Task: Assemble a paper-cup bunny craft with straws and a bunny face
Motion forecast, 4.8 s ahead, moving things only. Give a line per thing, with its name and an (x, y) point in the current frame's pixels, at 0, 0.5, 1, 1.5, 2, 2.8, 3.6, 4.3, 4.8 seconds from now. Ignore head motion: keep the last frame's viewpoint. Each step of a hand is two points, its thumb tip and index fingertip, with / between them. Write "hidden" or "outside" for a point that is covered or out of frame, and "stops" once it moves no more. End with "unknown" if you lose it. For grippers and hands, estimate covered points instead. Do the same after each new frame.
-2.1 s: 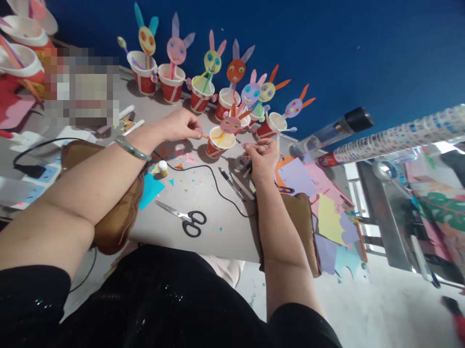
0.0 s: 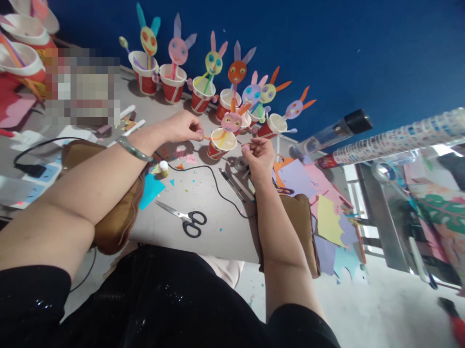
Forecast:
red paper-cup bunny with pink face and orange ears: (222, 142) (222, 142) (221, 142) (222, 143) (222, 143) (222, 142) (222, 142) (234, 136) (224, 146)
left hand: (202, 139)/(199, 139) (201, 139)/(199, 139) (201, 140)/(199, 139) (200, 143)/(199, 141) (200, 139)/(196, 141) (213, 148)/(215, 130) (215, 113)/(211, 126) (212, 153)/(228, 129) (212, 166)/(232, 150)
right hand: (242, 145)/(252, 141) (240, 146)/(250, 142) (240, 147)/(251, 143) (240, 147)/(252, 143) (239, 147)/(252, 143) (237, 147)/(248, 143) (222, 156)/(226, 142) (233, 155)/(232, 157) (238, 159)/(263, 146)

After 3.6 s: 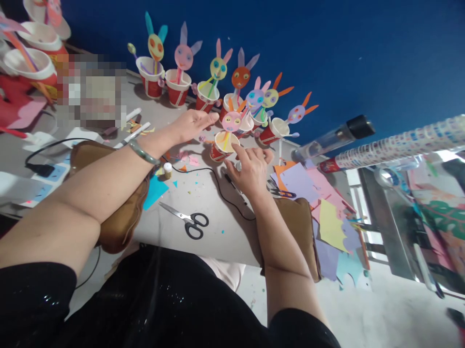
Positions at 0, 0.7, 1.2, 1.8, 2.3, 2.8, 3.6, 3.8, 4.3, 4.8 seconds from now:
red paper-cup bunny with pink face and orange ears: (225, 145) (237, 140) (227, 150) (225, 167) (226, 165) (226, 165) (228, 161) (229, 160) (235, 160) (239, 149)
left hand: (219, 117)/(214, 130) (216, 156)/(232, 133) (215, 169)/(235, 154) (212, 179)/(234, 166) (216, 178)/(231, 170) (218, 179)/(228, 171) (207, 173)/(219, 170) (210, 173)/(222, 168) (218, 174)/(229, 163) (221, 164)/(231, 153)
right hand: (225, 159)/(229, 146) (236, 158)/(235, 160) (241, 163)/(266, 150) (237, 165)/(242, 169) (234, 162)/(235, 165) (231, 163)/(233, 167) (236, 159)/(241, 161) (238, 159)/(243, 158) (244, 157)/(251, 168) (259, 150)/(270, 135)

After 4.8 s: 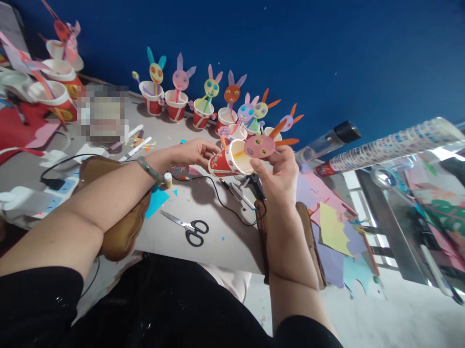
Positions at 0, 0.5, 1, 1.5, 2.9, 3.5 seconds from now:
red paper-cup bunny with pink face and orange ears: (233, 158) (226, 125) (220, 120) (210, 119) (234, 129) (266, 137)
left hand: (218, 172)/(226, 161) (217, 150)/(220, 136) (215, 146)/(221, 131) (216, 148)/(221, 134) (210, 153)/(213, 144) (214, 154)/(213, 149)
right hand: (250, 158)/(260, 144) (258, 154)/(264, 144) (228, 165)/(229, 159) (225, 133)/(232, 118) (238, 140)/(244, 148) (265, 144)/(269, 147)

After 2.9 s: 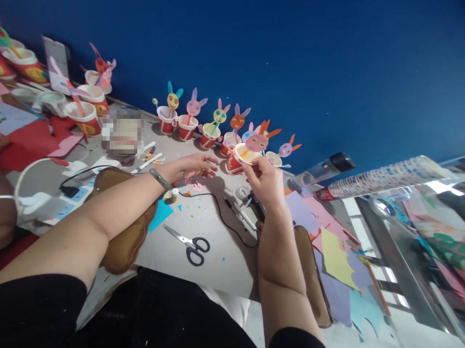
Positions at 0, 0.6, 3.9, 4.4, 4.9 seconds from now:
red paper-cup bunny with pink face and orange ears: (242, 158) (268, 162) (262, 171) stops
right hand: (242, 163)/(247, 170) (266, 167)/(270, 170) (217, 336)/outside (239, 306)/(237, 322) (249, 319)/(246, 333)

